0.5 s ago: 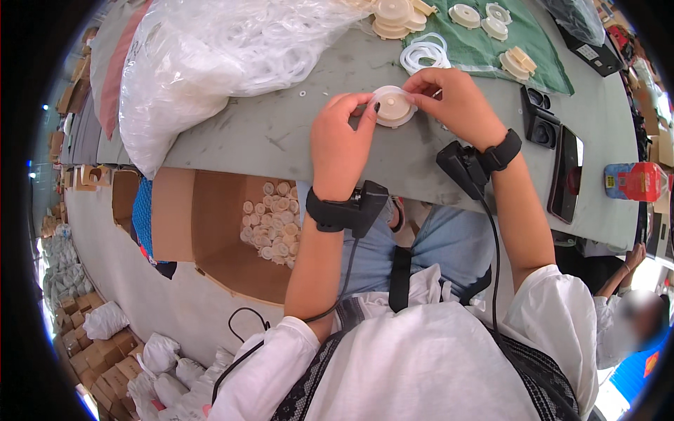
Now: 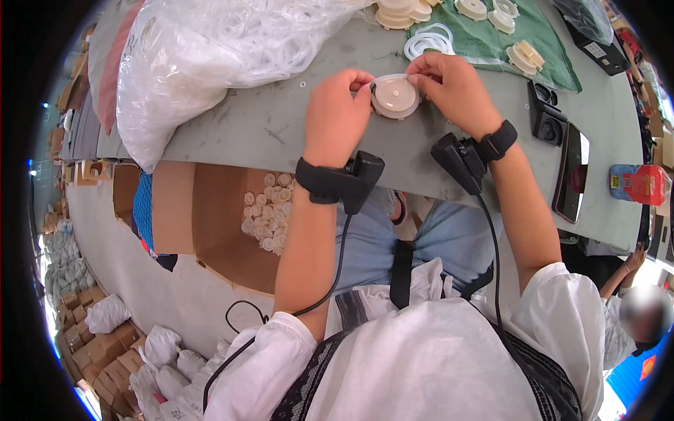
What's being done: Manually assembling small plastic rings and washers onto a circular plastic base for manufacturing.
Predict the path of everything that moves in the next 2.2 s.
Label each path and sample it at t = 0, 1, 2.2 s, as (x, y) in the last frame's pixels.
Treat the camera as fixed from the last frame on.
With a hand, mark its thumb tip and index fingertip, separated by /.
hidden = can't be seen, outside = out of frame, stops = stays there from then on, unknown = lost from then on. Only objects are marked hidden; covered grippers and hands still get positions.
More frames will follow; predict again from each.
white plastic ring: (434, 39) (434, 39) (457, 25)
left hand: (368, 86)/(370, 84) (393, 119)/(380, 81) (267, 199)/(271, 198)
right hand: (412, 81)/(410, 77) (426, 68)/(428, 56) (469, 25)/(458, 27)

